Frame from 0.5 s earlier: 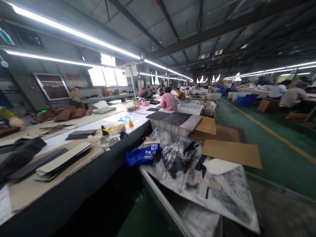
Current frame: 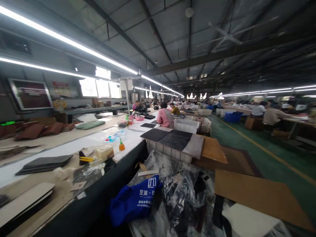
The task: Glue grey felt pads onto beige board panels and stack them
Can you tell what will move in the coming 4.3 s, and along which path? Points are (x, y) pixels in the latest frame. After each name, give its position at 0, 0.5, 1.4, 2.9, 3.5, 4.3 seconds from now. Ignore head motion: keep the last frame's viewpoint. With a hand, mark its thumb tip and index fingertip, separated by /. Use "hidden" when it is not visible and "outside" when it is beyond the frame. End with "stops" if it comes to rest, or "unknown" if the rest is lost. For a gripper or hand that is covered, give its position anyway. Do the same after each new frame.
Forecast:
stack of beige board panels: (22, 205) (22, 205) (22, 205) (16, 210) (14, 215) outside

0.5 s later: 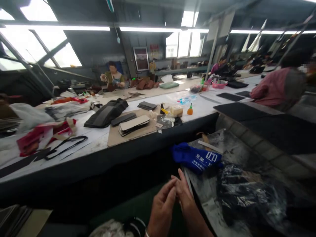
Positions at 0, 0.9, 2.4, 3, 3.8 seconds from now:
left hand: (176, 192)/(179, 183) (121, 141)/(121, 143) (134, 130)/(129, 123) (124, 122)/(121, 129) (117, 125)/(112, 125)
right hand: (176, 184)/(175, 172) (147, 125)/(148, 129) (137, 117)/(138, 117) (142, 117)/(145, 119) (137, 118)/(140, 117)

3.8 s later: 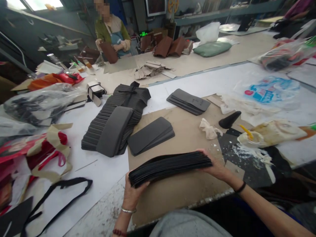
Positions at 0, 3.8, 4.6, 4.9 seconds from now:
stack of beige board panels: (170, 167) (156, 194) (150, 181) (149, 181)
left hand: (146, 180)/(134, 171) (135, 186)/(135, 178) (129, 186)/(125, 181) (131, 189)/(126, 187)
right hand: (196, 167)/(195, 152) (193, 195)/(193, 181) (171, 158)/(170, 147) (168, 155)/(169, 145)

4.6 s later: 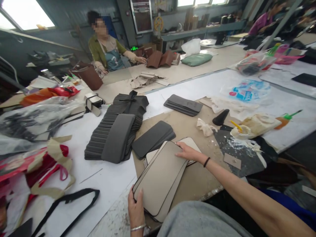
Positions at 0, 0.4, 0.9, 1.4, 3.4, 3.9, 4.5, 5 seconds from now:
stack of beige board panels: (160, 179) (161, 180) (180, 190) (181, 189) (186, 184) stops
yellow glue brush: (237, 126) (237, 126) (237, 126) (237, 126) (255, 125) (271, 126) (274, 128) (261, 155)
left hand: (140, 189)/(135, 185) (142, 192)/(136, 191) (155, 218)/(150, 208) (166, 220)/(162, 209) unknown
right hand: (177, 156)/(175, 147) (173, 154)/(173, 145) (204, 179)/(201, 173) (207, 179)/(205, 167) (258, 125)/(254, 126) (272, 122)/(270, 126) (277, 123)/(277, 125) (262, 151)/(259, 154)

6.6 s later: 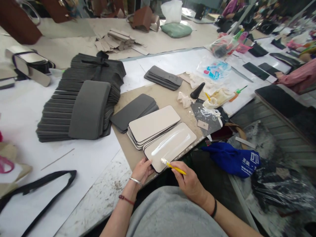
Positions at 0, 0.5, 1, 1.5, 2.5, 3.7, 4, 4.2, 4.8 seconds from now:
yellow glue brush: (174, 167) (176, 156) (201, 129) (199, 125) (194, 139) (202, 132) (196, 110) (174, 100) (157, 97)
left hand: (154, 159)/(154, 156) (154, 160)/(153, 158) (155, 160)/(154, 157) (156, 159)/(154, 156) (156, 159)/(154, 157) (154, 161)/(152, 159) (150, 161)/(146, 159) (137, 148)/(133, 149) (124, 123)/(114, 124)
right hand: (174, 172)/(169, 167) (177, 156)/(174, 155) (200, 128)/(199, 128) (199, 122)/(198, 124) (193, 142)/(191, 139) (205, 128)/(204, 129) (195, 108)/(194, 110) (169, 101)/(170, 104) (149, 95)/(149, 96)

